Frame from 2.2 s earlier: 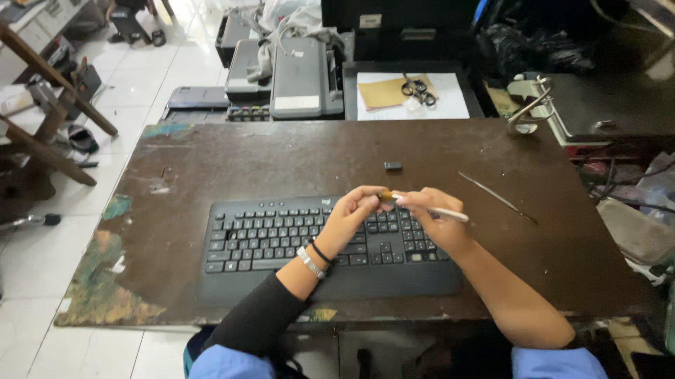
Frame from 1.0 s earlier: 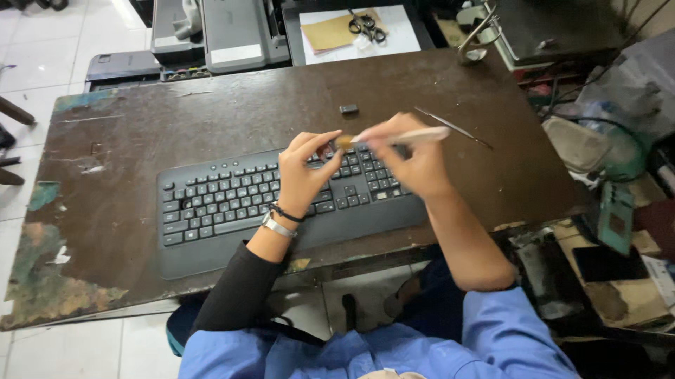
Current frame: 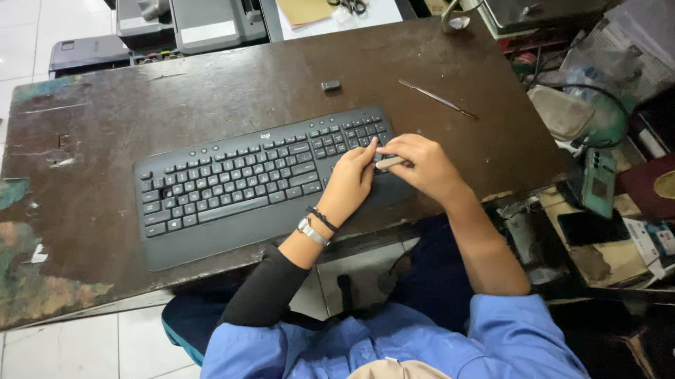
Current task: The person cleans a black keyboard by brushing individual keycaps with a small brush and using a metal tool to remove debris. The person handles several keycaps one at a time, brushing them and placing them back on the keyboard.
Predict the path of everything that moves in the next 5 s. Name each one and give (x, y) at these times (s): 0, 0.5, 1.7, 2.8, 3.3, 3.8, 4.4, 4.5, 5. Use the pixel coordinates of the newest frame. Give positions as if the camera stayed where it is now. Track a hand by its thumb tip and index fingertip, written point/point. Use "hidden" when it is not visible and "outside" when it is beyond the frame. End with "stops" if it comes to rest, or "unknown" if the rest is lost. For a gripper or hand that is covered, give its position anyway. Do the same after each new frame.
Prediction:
left hand: (372, 166)/(377, 139) (380, 170)/(379, 150) (381, 199)/(375, 170) (388, 205)/(379, 170) (388, 205)/(376, 170) (389, 206)/(378, 168) (390, 205)/(374, 165) (390, 205)/(373, 166) (391, 204)/(379, 168)
right hand: (384, 164)/(379, 152) (384, 169)/(381, 161) (384, 175)/(381, 165) (383, 172)/(379, 166) (382, 171)/(378, 164) (384, 171)/(381, 164) (385, 174)/(378, 165) (384, 175)/(377, 170) (389, 177)/(387, 171)

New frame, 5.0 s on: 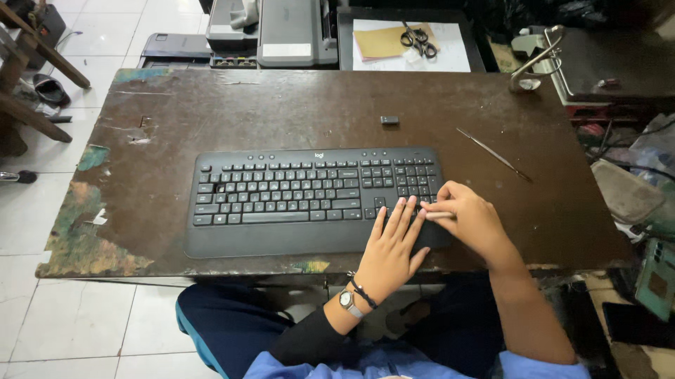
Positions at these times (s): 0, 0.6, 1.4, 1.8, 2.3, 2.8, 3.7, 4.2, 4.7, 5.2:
small brush with pale handle: (441, 215) (448, 235) (479, 197) (479, 157) (423, 128) (416, 165) (402, 179) (407, 180) (426, 153) (419, 161)
wide black keycap: (389, 120) (389, 120) (385, 123) (383, 125) (371, 138) (372, 150) (376, 150) (375, 151) (371, 148) (370, 144)
left hand: (428, 250)/(424, 211) (429, 250)/(424, 212) (391, 122)/(387, 108) (381, 129)/(380, 121) (375, 148)/(370, 133) (380, 158)/(373, 147) (375, 160)/(369, 148) (376, 158)/(371, 149) (375, 153)/(370, 142) (373, 149)/(369, 141)
right hand: (431, 221)/(429, 215) (439, 227)/(425, 213) (450, 185)/(449, 183) (457, 148)/(441, 152) (407, 123)/(412, 119) (400, 159)/(394, 155) (388, 172)/(375, 172) (396, 175)/(381, 179) (415, 147)/(398, 147) (406, 151)/(410, 161)

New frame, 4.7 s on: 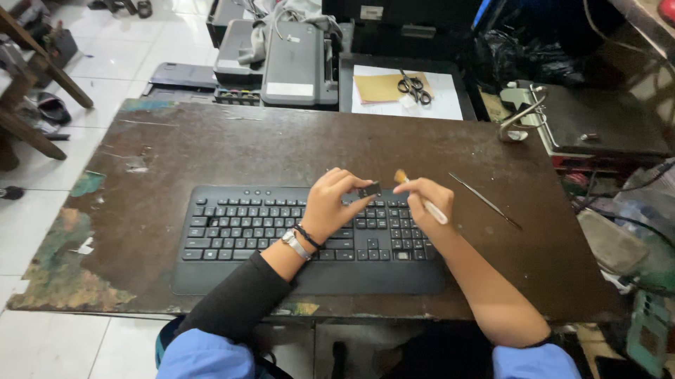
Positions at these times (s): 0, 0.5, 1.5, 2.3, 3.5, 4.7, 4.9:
small brush with pale handle: (422, 198) (415, 206) (423, 205) (411, 197) (451, 173) (419, 203) (419, 196)
wide black keycap: (368, 191) (367, 187) (375, 192) (390, 203) (381, 195) stops
left hand: (372, 196)/(368, 186) (370, 192)/(367, 184) (379, 198)/(378, 185) (386, 209)/(390, 199) (380, 205)/(383, 189) (380, 211)/(384, 196) (382, 210)/(384, 195)
right hand: (411, 192)/(395, 191) (402, 196)/(406, 205) (404, 190)/(395, 178) (384, 208)/(391, 196) (446, 158)/(440, 171) (399, 196)/(398, 189) (400, 193)/(398, 185)

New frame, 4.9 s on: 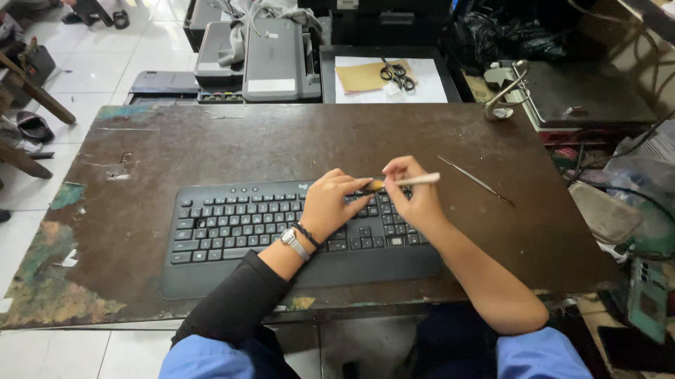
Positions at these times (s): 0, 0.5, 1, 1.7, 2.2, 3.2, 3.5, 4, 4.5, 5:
small brush with pale handle: (405, 181) (408, 184) (413, 181) (407, 186) (394, 199) (401, 194) (398, 203) (403, 189) (375, 209) (396, 189)
right hand: (386, 180)/(383, 172) (383, 180)/(382, 175) (391, 175)/(390, 171) (388, 179)/(386, 176) (376, 192)/(371, 191) (376, 186)/(375, 185) (371, 195)/(369, 195) (380, 182)/(377, 181) (357, 204)/(359, 197) (372, 187)/(370, 186)

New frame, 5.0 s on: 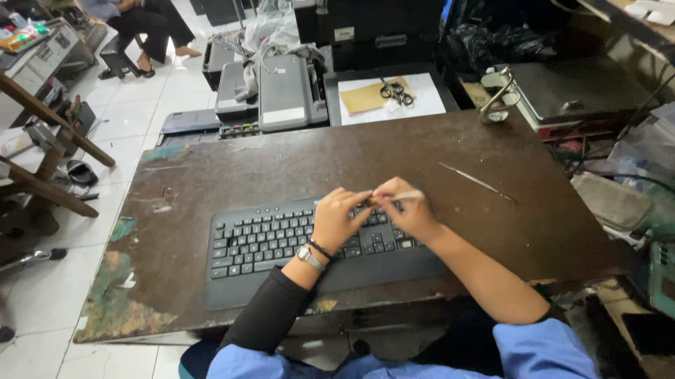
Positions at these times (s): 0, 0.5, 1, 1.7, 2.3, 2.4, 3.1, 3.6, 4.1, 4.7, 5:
small brush with pale handle: (399, 197) (400, 199) (403, 211) (401, 209) (400, 207) (400, 210) (399, 177) (392, 200) (407, 186) (407, 210) (405, 212)
left hand: (370, 211)/(372, 195) (369, 214)/(370, 198) (369, 213)/(369, 199) (367, 212)/(368, 197) (366, 210)/(366, 195) (366, 210)/(366, 196) (364, 204)/(365, 187) (366, 211)/(370, 200) (362, 203)/(358, 187) (369, 210)/(371, 194) (368, 209)/(371, 194)
right hand: (377, 197)/(375, 196) (378, 200)/(378, 194) (380, 208)/(377, 204) (380, 206)/(375, 201) (375, 207)/(372, 203) (374, 209)/(370, 204) (391, 184)/(380, 184) (373, 209)/(375, 198) (402, 177)/(388, 181) (390, 204)/(385, 211) (385, 207)/(382, 215)

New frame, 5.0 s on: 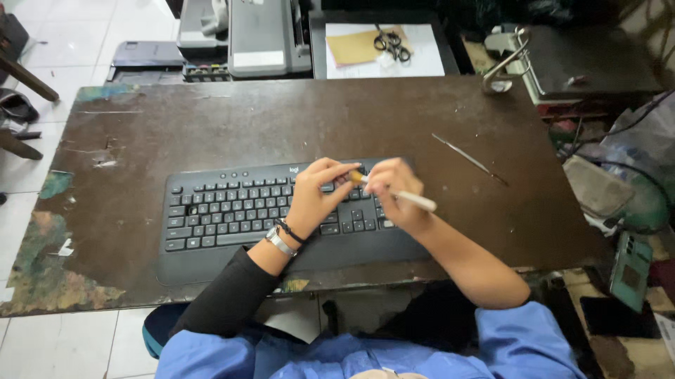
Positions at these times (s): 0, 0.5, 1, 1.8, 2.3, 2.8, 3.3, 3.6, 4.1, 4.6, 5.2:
small brush with pale handle: (394, 192) (393, 178) (410, 220) (411, 242) (413, 245) (409, 251) (408, 251) (411, 257) (407, 255) (442, 174) (442, 174)
wide black keycap: (356, 174) (362, 169) (377, 209) hidden hidden hidden hidden hidden hidden (390, 222) (390, 222)
thin metal tool: (469, 159) (469, 159) (469, 159) (469, 159) (469, 159) (469, 159) (469, 159) (469, 159) (469, 159) (469, 159) (444, 135)
left hand: (352, 184)/(357, 166) (355, 179)/(362, 169) (379, 215)/(381, 171) (405, 267)/(386, 222) (402, 265)/(385, 224) (399, 264)/(385, 222) (396, 265)/(385, 223) (391, 262)/(386, 225) (392, 262)/(384, 223) (387, 260)/(383, 228) (361, 174)/(361, 162)
right hand: (372, 186)/(368, 193) (387, 181)/(363, 157) (383, 216)/(379, 204) (394, 227)/(389, 222) (394, 230)/(387, 226) (395, 232)/(390, 224) (404, 242)/(388, 228) (407, 249)/(390, 226) (406, 247)/(387, 226) (468, 175)/(468, 149) (455, 143)/(449, 138)

